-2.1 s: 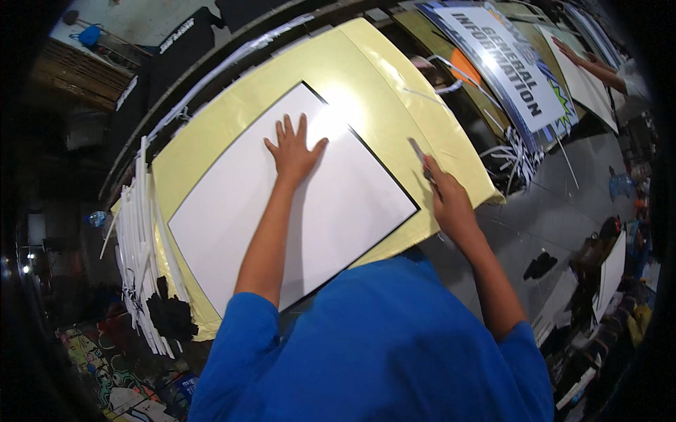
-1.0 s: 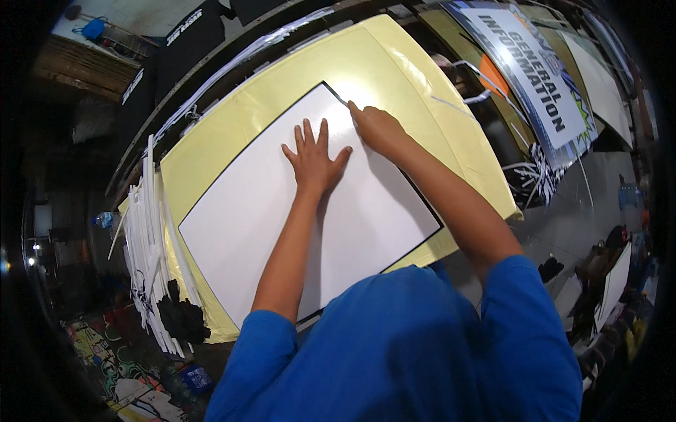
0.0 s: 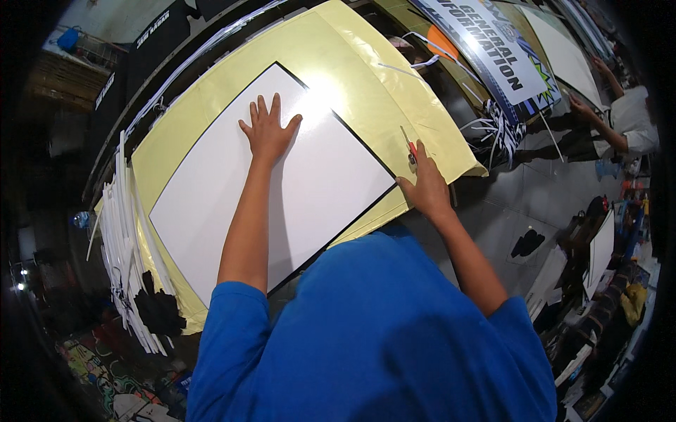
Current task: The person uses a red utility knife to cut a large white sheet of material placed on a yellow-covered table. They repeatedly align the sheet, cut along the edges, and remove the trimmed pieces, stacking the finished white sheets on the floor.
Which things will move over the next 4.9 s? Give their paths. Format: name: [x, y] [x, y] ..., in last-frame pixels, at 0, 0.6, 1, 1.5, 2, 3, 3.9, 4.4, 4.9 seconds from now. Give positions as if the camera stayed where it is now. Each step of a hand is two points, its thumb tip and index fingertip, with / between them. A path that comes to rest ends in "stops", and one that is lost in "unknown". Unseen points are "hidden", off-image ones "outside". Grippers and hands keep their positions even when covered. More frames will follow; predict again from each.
large white sheet: hidden [265, 184] [270, 183] [265, 190] [253, 190] hidden [256, 185] [223, 199] [250, 184]
red utility knife: [412, 151] [546, 156] [569, 244] [513, 124] [511, 106] [389, 179] [435, 124] [459, 195] [490, 211]
thin black trim strip: [340, 118] [412, 111] [503, 220] hidden hidden hidden hidden hidden hidden
right hand: [401, 179]/[421, 142] [528, 158]/[542, 141] [556, 253]/[569, 231] [505, 132]/[510, 119] [509, 122]/[507, 108] [386, 181]/[407, 171] [433, 125]/[448, 126] [463, 183]/[452, 200] [497, 202]/[481, 210]

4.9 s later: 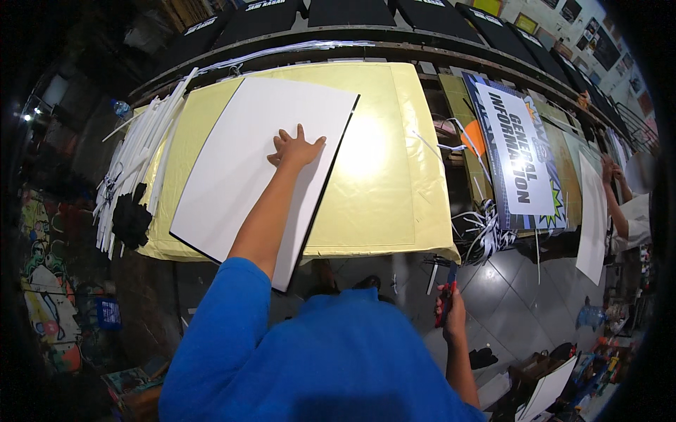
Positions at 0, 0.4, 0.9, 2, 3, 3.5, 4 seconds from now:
large white sheet: [266, 169] [272, 174] [288, 179] hidden [293, 197] [293, 187] [292, 175]
red utility knife: [447, 293] [441, 281] [403, 165] [345, 96] [383, 261] [410, 310] [400, 214]
left hand: [325, 142]/[297, 127] [332, 141]/[297, 125] [334, 137]/[322, 110] unknown
right hand: [456, 288]/[439, 289] [438, 288]/[442, 272] [407, 180]/[410, 157] [346, 106]/[349, 96] [386, 291]/[389, 260] [404, 336]/[413, 310] [381, 233]/[412, 211]

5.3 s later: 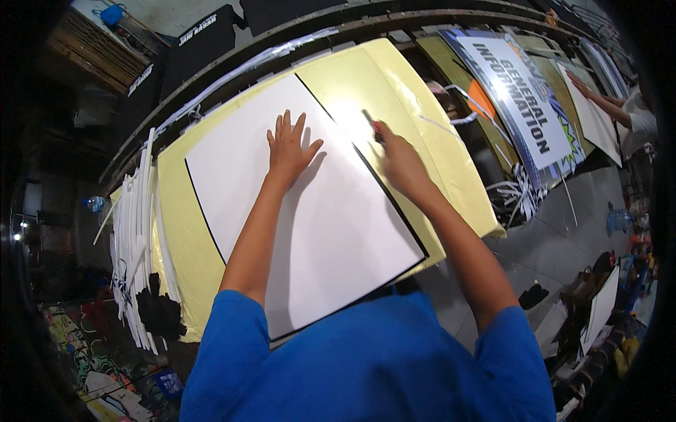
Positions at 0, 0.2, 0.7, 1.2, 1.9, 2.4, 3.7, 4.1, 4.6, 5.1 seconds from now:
large white sheet: [301, 206] [299, 196] [299, 200] [299, 203] [301, 214] hidden [297, 209] [300, 208] [315, 215] [298, 205]
red utility knife: [375, 128] [324, 88] [302, 81] [318, 99] [422, 246] [457, 262] [530, 224] [560, 326] [530, 192] [559, 183]
thin black trim strip: hidden hidden hidden hidden hidden [372, 171] [431, 154] [514, 275] hidden hidden
right hand: [388, 149]/[379, 124] [338, 102]/[328, 87] [308, 85]/[309, 84] [327, 107]/[325, 100] [436, 277]/[428, 243] [460, 290]/[466, 258] [518, 239]/[537, 207] [547, 340]/[568, 316] [523, 201]/[536, 182] [558, 189]/[562, 172]

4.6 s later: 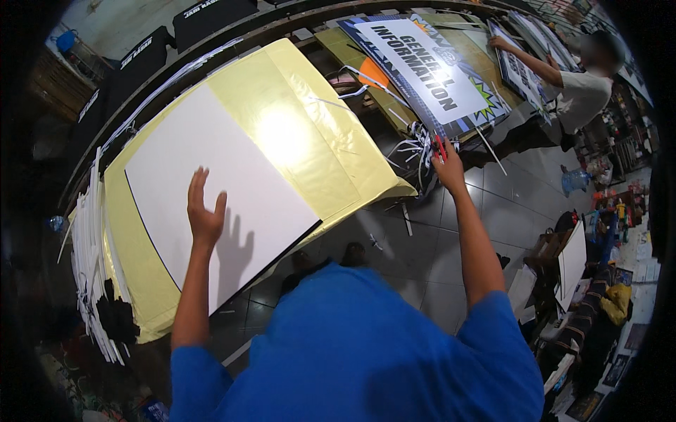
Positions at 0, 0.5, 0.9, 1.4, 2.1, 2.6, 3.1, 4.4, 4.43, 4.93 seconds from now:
large white sheet: [217, 195] [210, 193] [208, 195] [208, 199] [207, 206] stops
red utility knife: [440, 148] [465, 129] [450, 152] [353, 204] [306, 221] [301, 226] [345, 188] [304, 224] [306, 223] [366, 186]
left hand: [221, 194]/[206, 171] [234, 276]/[209, 258] [239, 269]/[214, 251] [219, 273]/[198, 244] [261, 234]/[241, 211] unknown
right hand: [434, 157]/[446, 137] [464, 134]/[467, 119] [446, 158]/[452, 138] [366, 217]/[355, 199] [327, 211]/[306, 217] [326, 213]/[298, 218] [369, 183]/[344, 180] [321, 217]/[306, 217] [323, 215]/[308, 216] [376, 194]/[365, 180]

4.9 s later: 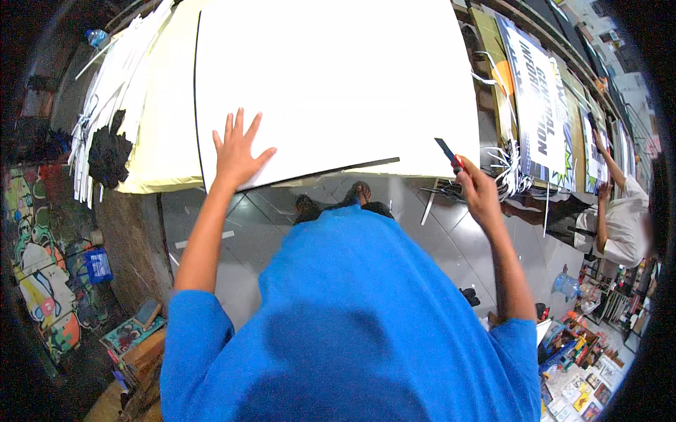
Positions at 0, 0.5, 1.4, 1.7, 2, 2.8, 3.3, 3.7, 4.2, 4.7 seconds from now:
large white sheet: [294, 82] [283, 92] [250, 104] [249, 94] [259, 71] [263, 63] [271, 67] [280, 76] [268, 71] [263, 65]
red utility knife: [455, 162] [442, 218] [480, 178] [457, 149] [401, 41] [349, 4] [357, 28] [388, 143] [389, 74] outside
left hand: [272, 151]/[258, 116] [225, 184]/[226, 184] [318, 168]/[330, 165] [320, 91]/[304, 61] [337, 54]/[322, 32] [337, 37]/[329, 13] stops
right hand: [460, 176]/[457, 157] [445, 224]/[444, 209] [483, 178]/[483, 161] [455, 161]/[463, 135] [403, 56]/[406, 34] [350, 14]/[353, 3] [363, 45]/[363, 30] [391, 174]/[393, 140] [389, 104]/[392, 72] [350, 8]/[352, 6]

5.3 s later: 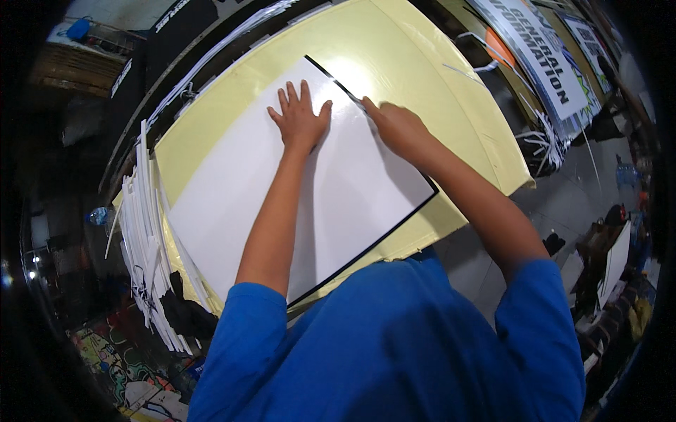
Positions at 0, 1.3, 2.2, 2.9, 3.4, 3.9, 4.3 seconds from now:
large white sheet: [298, 185] [295, 206] [302, 203] [301, 196] [316, 179] [287, 200] [290, 199]
red utility knife: [364, 104] [447, 132] [589, 223] [559, 119] [565, 147] [546, 215] [510, 211]
left hand: [329, 104]/[301, 83] [347, 192]/[324, 164] [332, 190]/[313, 163] [337, 262]/[311, 248] [363, 186]/[334, 166] [335, 176]/[298, 158] [333, 164]/[299, 138]
right hand: [382, 121]/[371, 106] [446, 155]/[457, 120] [579, 235]/[590, 211] [554, 125]/[557, 111] [566, 146]/[567, 129] [546, 216]/[554, 196] [508, 219]/[518, 191]

